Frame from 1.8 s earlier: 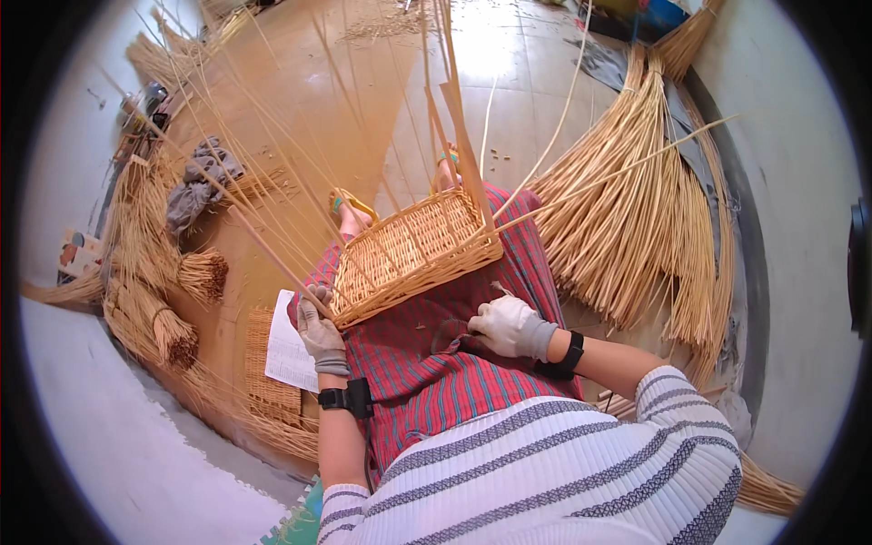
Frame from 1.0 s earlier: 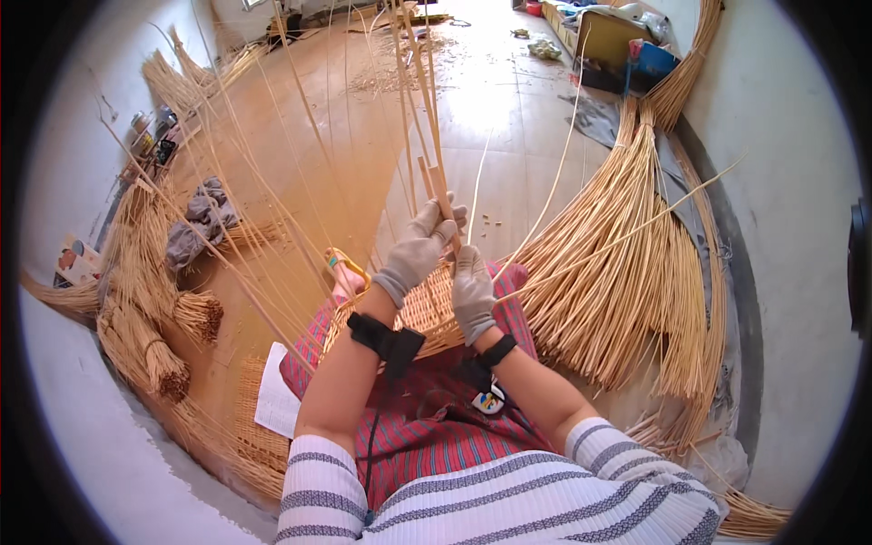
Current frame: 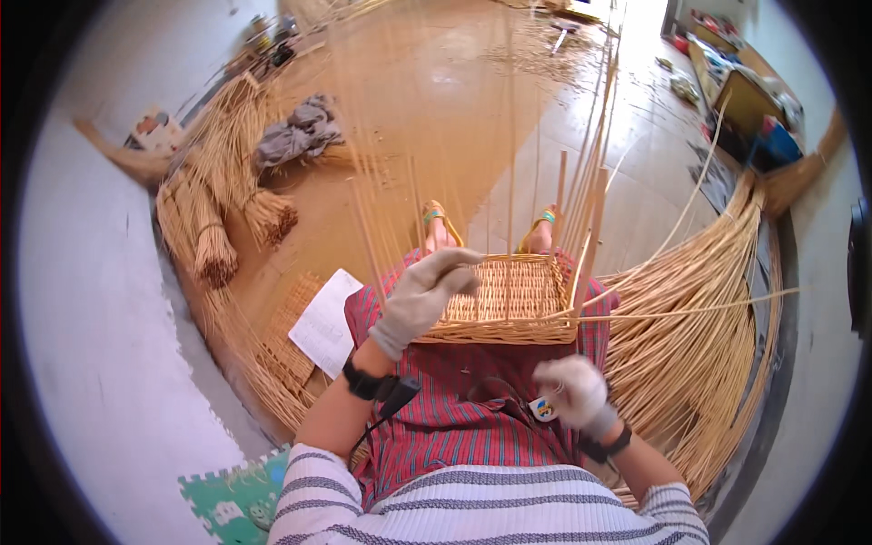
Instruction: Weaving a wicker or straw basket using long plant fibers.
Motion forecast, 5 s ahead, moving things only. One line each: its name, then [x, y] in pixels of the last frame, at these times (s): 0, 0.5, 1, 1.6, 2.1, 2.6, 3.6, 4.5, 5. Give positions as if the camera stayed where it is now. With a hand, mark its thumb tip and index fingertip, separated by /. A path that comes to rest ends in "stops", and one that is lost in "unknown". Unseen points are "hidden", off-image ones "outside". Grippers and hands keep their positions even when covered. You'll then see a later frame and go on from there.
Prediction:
rectangular wicker basket with upright stakes: [497, 296] [480, 297] [480, 297] [480, 297] [480, 297] [474, 297] [463, 288] [474, 284] [459, 287]
small white tape measure: [545, 407] [522, 348] [612, 165] [609, 164] [606, 171] [592, 267] [547, 409] stops
left hand: [473, 280]/[483, 269] [505, 349]/[512, 341] [343, 175]/[342, 178] [335, 182]/[345, 175] [334, 186]/[342, 177] [542, 338]/[549, 294] [550, 327]/[548, 284] [463, 260]/[476, 273] [552, 185]/[548, 207]
right hand: [546, 392]/[547, 367] [494, 355]/[503, 313] [600, 165]/[610, 165] [603, 163]/[595, 155] [600, 174]/[593, 156] [525, 399]/[520, 382] [638, 300]/[657, 298] [535, 299]/[554, 268] [542, 277]/[562, 279]

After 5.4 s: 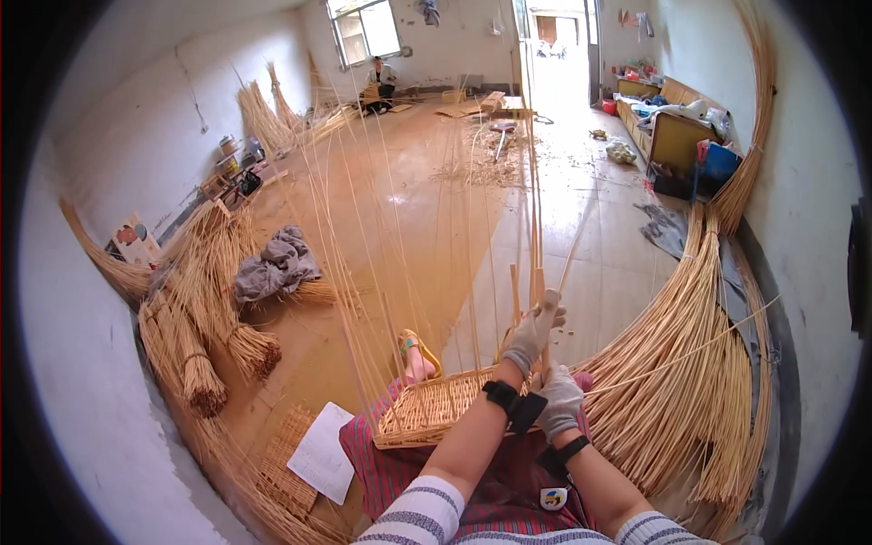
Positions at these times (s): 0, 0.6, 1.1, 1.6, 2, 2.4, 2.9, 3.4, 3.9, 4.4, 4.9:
rectangular wicker basket with upright stakes: [452, 405] [476, 411] stops
left hand: [547, 294]/[557, 305] [363, 411]/[386, 413] [365, 427]/[394, 429] [371, 429]/[395, 429] stops
right hand: [538, 379]/[549, 372] [543, 393]/[556, 383] [553, 390]/[564, 384] stops

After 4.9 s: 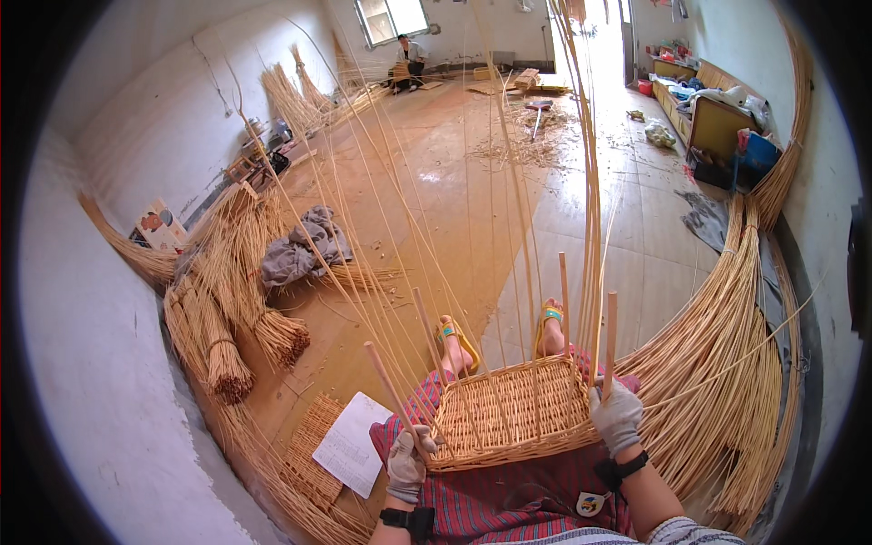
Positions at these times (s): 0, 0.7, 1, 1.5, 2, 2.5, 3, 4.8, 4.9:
left hand: [403, 434]/[422, 429] [401, 432]/[422, 432] [402, 434]/[421, 435] [412, 428]/[421, 431] [413, 423]/[418, 426] [412, 421]/[417, 425] [414, 422]/[419, 412] [408, 427]/[410, 417] [411, 429]/[412, 419]
right hand: [593, 390]/[600, 385] [590, 390]/[597, 383] [586, 393]/[594, 388] [580, 392]/[591, 386] [581, 388]/[597, 362] [560, 422]/[553, 410] [555, 437]/[560, 423] [494, 392]/[492, 371] [492, 393]/[489, 371]

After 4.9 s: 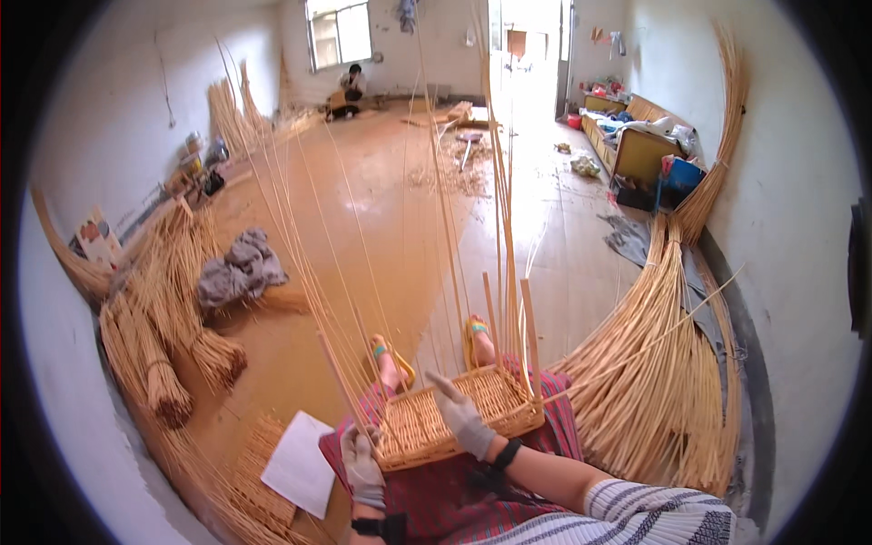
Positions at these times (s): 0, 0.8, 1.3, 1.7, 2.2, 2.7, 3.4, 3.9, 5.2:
rectangular wicker basket with upright stakes: [447, 417] [449, 423] [452, 414] [461, 414] [456, 415] [455, 415] [466, 411] [466, 418] [461, 417]
left hand: [364, 433]/[362, 424] [450, 403]/[462, 412] [463, 403]/[474, 418] [453, 401]/[465, 414] [455, 408]/[461, 414] [463, 410]/[466, 411] [422, 458]/[419, 439] [423, 457]/[422, 433] [426, 452]/[418, 428]
right hand: [437, 393]/[433, 373] [459, 396]/[466, 390] [506, 391]/[523, 385] [529, 364]/[538, 360] [459, 372]/[452, 376] [466, 368]/[457, 373] [437, 459]/[427, 433] [481, 465]/[472, 461] [564, 438]/[566, 437]

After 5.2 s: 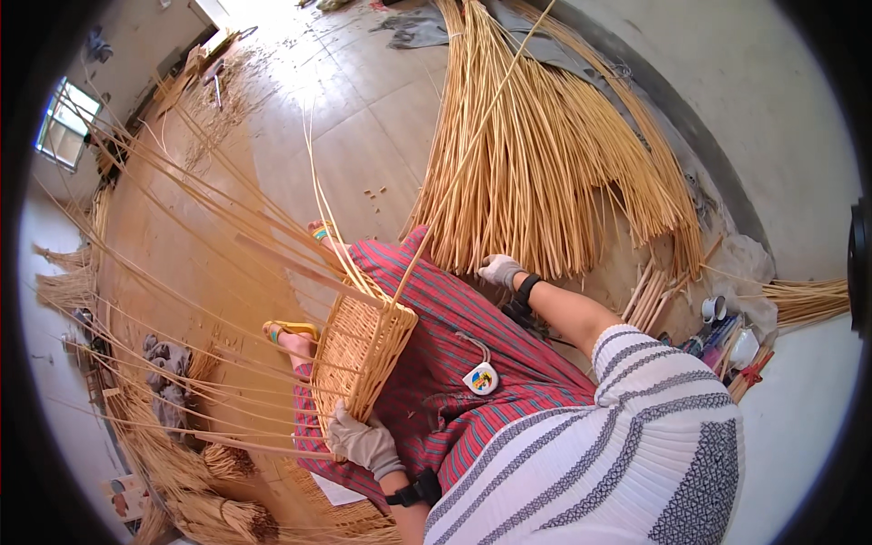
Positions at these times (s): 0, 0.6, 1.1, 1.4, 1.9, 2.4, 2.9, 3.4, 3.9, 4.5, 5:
long wicker strand: hidden [496, 170] [448, 245] [452, 266] [541, 212] [448, 220] [469, 235] [451, 217] [300, 314] [508, 243] [434, 239]
left hand: [366, 411]/[338, 402] [370, 408]/[339, 400] [434, 423]/[450, 400] [431, 415]/[429, 392] [380, 460]/[391, 444] [345, 441]/[331, 430] [360, 434]/[330, 425] [362, 393]/[359, 389] [352, 388]/[364, 390] [355, 380]/[360, 392] [381, 347]/[384, 345]
right hand: [481, 271]/[485, 265] [494, 235]/[494, 239] [453, 463]/[447, 468] [444, 420]/[436, 416] [390, 477]/[378, 478] [393, 334]/[387, 321] [399, 330]/[402, 326] [383, 322]/[389, 318] [274, 388]/[245, 351] [387, 365]/[382, 365] [389, 290]/[383, 285]

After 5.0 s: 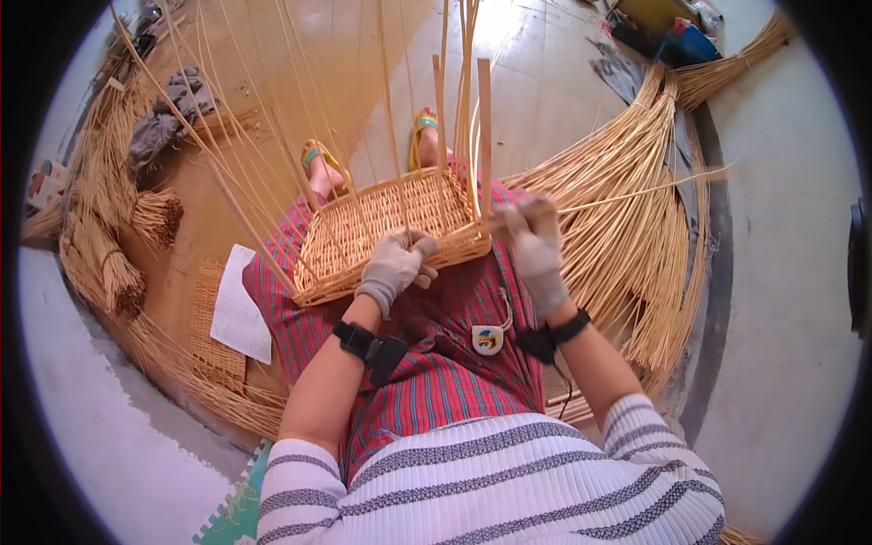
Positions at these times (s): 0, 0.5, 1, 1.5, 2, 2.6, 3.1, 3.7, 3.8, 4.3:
long wicker strand: [525, 213] [438, 117] [490, 60] [618, 193] [631, 176] [612, 171] stops
left hand: [434, 242]/[432, 242] [430, 226]/[426, 236] [438, 228]/[421, 233] [446, 213]/[420, 226] [497, 297]/[492, 276] [505, 317]/[514, 323] [416, 323]/[425, 327] [419, 311]/[422, 323] stops
right hand: [505, 209]/[506, 201] [425, 113]/[442, 70] [534, 156]/[539, 134] [559, 223]/[541, 212] [541, 154]/[519, 159] [446, 204]/[447, 195] [554, 267]/[551, 264] [552, 294]/[563, 285] [555, 291]/[563, 283] [554, 269]/[556, 263]

